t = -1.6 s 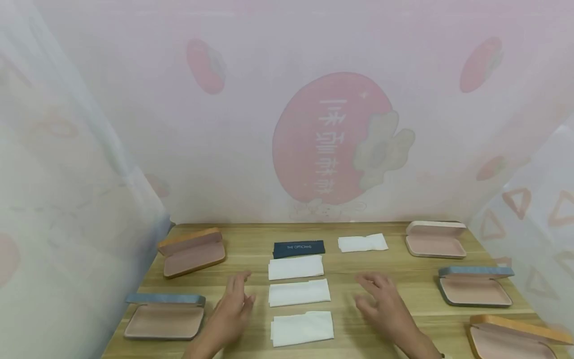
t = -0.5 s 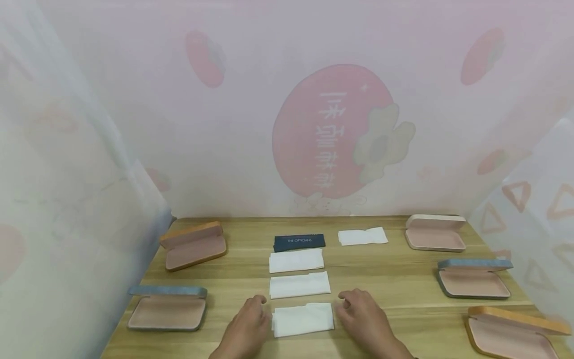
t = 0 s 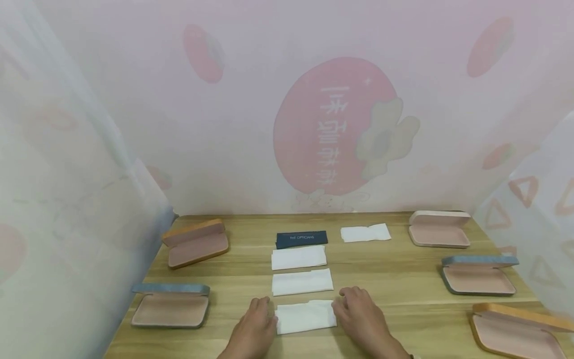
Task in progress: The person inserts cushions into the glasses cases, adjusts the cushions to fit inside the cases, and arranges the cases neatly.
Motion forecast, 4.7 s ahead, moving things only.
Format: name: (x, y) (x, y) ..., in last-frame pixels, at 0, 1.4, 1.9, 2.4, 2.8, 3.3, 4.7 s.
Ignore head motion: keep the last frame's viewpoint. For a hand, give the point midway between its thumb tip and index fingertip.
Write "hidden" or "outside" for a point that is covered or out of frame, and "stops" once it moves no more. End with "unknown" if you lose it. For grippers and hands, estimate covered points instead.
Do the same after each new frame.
folded white cloth: (306, 316) (306, 316) (304, 316) (306, 316) (306, 316) (306, 315) (274, 322)
left hand: (263, 306) (273, 311) (270, 313) (272, 313) (271, 312) (270, 312) (236, 318)
right hand: (324, 297) (319, 306) (318, 306) (317, 307) (319, 304) (320, 302) (287, 309)

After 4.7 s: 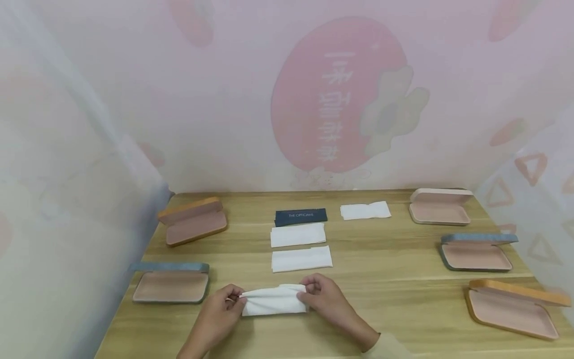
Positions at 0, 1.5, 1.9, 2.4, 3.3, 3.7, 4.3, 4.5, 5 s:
folded white cloth: (274, 300) (209, 304) (196, 299) (183, 296) (173, 287) stops
left hand: (237, 296) (173, 297) (160, 294) (148, 289) (137, 280) stops
right hand: (287, 288) (227, 292) (215, 288) (202, 285) (194, 277) stops

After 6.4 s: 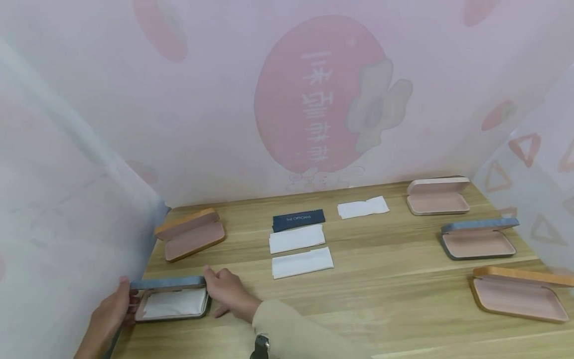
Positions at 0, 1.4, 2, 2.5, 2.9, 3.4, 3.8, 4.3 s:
right hand: (199, 273) (185, 285) (186, 290) (189, 293) (195, 289) (202, 285) (219, 282) (253, 271)

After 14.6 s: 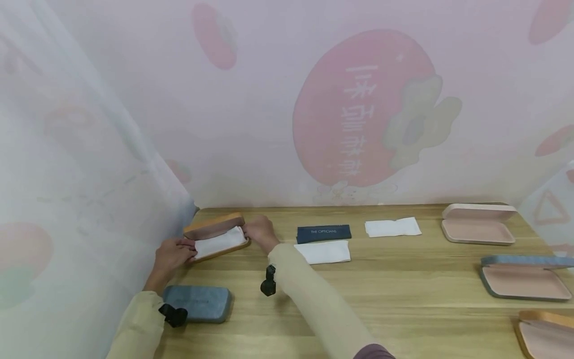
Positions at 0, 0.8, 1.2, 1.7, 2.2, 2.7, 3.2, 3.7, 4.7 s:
left hand: (185, 248) (177, 230) (182, 233) (184, 237) (185, 244) (178, 245) (187, 237) (220, 249) (259, 282)
right hand: (239, 228) (234, 214) (233, 220) (231, 220) (232, 226) (239, 233) (234, 228) (239, 240) (281, 275)

